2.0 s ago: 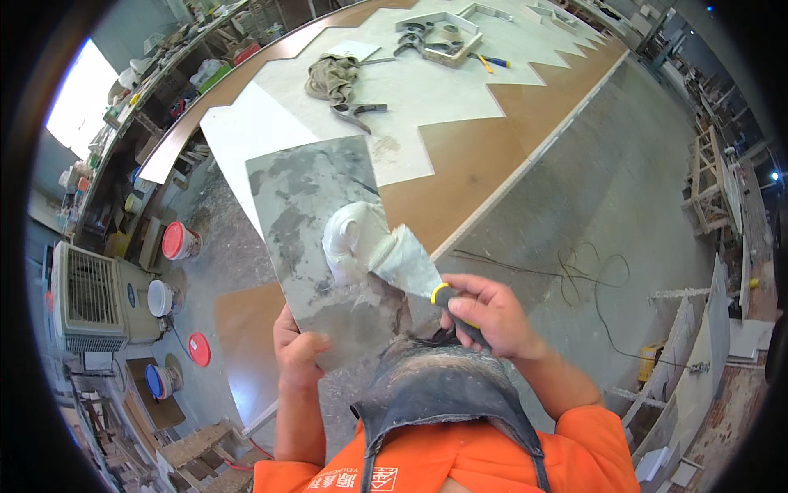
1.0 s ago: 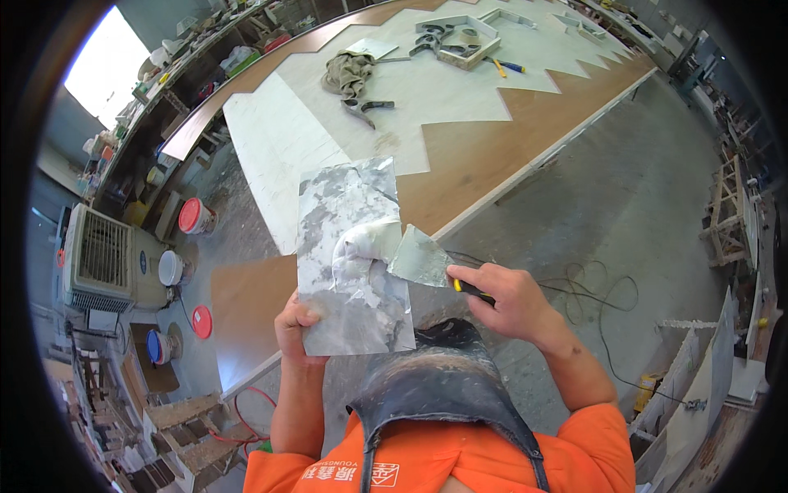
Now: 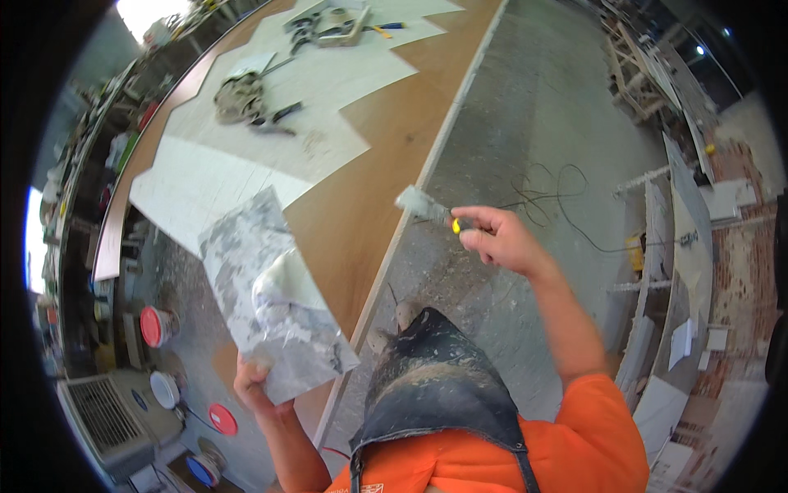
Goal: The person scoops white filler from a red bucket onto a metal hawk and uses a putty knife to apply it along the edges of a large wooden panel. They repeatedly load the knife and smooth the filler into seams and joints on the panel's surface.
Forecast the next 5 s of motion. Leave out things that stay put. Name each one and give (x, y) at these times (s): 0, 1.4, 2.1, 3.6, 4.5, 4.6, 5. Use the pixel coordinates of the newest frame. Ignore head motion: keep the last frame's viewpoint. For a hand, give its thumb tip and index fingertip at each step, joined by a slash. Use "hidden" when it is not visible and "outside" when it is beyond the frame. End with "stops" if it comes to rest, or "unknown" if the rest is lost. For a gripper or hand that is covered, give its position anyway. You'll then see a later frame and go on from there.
rectangular metal hawk with white filler: (273, 296) (277, 314) (266, 339) (258, 342) (258, 359) stops
putty knife with black and yellow handle: (448, 221) (440, 205) (413, 219) (414, 271) (398, 257) (398, 259) (345, 365)
left hand: (258, 373)/(254, 329) (259, 379)/(258, 341) (255, 402)/(253, 363) (249, 412)/(244, 379) (247, 415)/(243, 385) (245, 414)/(242, 386) (237, 412)/(241, 383)
right hand: (466, 236)/(454, 221) (438, 215)/(443, 207) (411, 232)/(414, 221) (421, 286)/(414, 276) (397, 268)/(399, 258) (397, 270)/(401, 260) (362, 374)/(352, 354)

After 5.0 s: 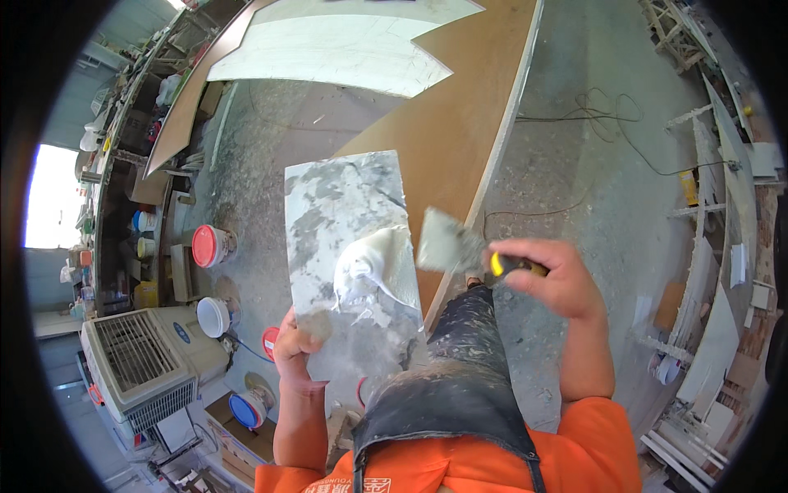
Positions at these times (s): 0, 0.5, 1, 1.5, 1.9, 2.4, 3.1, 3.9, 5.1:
rectangular metal hawk with white filler: (352, 259) (351, 263) (321, 275) (322, 284) (324, 283) (331, 288) (337, 287) (339, 289) (474, 272)
putty knife with black and yellow handle: (485, 258) (478, 325) (520, 171) (504, 189) (510, 218) (503, 224) (494, 237) (465, 265) (550, 336)
left hand: (311, 341)/(317, 300) (308, 338)/(320, 294) (286, 349)/(287, 308) (290, 357)/(293, 313) (284, 354)/(289, 316) (293, 356)/(302, 310) (296, 354)/(305, 313) (294, 355)/(303, 310) (406, 351)/(433, 294)
right hand: (508, 269)/(495, 241) (504, 342)/(490, 317) (522, 186)/(516, 176) (504, 203)/(505, 191) (509, 235)/(507, 223) (504, 241)/(499, 225) (493, 253)/(497, 241) (463, 284)/(468, 265) (567, 348)/(547, 337)

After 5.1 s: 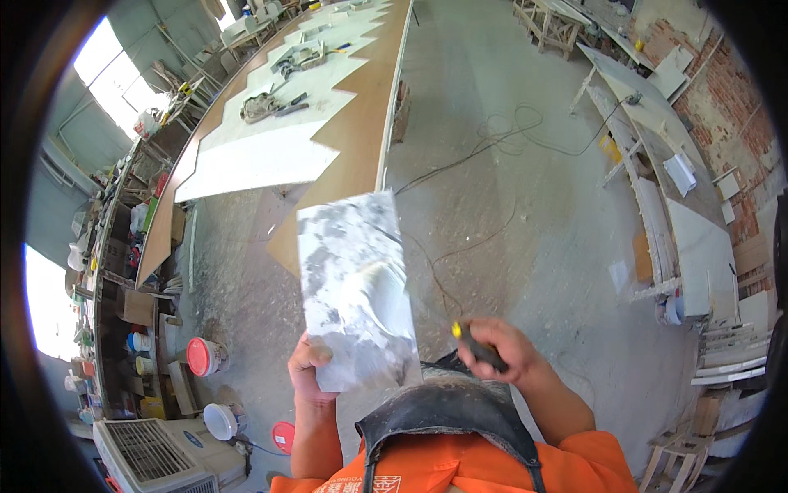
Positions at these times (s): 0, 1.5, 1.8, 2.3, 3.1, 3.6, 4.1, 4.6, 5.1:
rectangular metal hawk with white filler: (356, 290) (541, 76) (516, 38) (499, 12) outside outside outside outside outside
putty knife with black and yellow handle: (454, 325) (564, 60) (548, 33) (517, 14) outside outside outside outside outside
left hand: (323, 360)/(334, 315) (520, 101)/(525, 101) (504, 61)/(502, 56) (496, 33)/(493, 29) outside outside outside outside outside
right hand: (475, 330)/(453, 328) (569, 83)/(566, 83) (555, 52)/(549, 51) (521, 26)/(515, 29) outside outside outside outside outside

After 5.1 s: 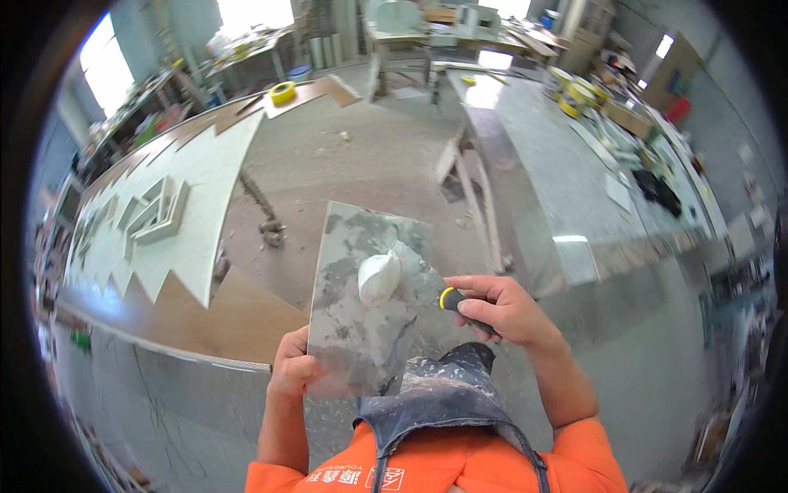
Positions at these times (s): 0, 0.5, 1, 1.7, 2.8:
rectangular metal hawk with white filler: (368, 299) (321, 185) (266, 168) (220, 173) (248, 128)
putty knife with black and yellow handle: (440, 292) (349, 145) (301, 136) (243, 149) (259, 134)
left hand: (314, 371)/(335, 339) (309, 267)/(307, 237) (278, 225)/(267, 213) (243, 199)/(234, 206) (311, 138)/(298, 141)
right hand: (458, 311)/(440, 289) (372, 172)/(349, 164) (331, 151)/(312, 153) (261, 158)/(264, 166) (370, 73)/(366, 76)

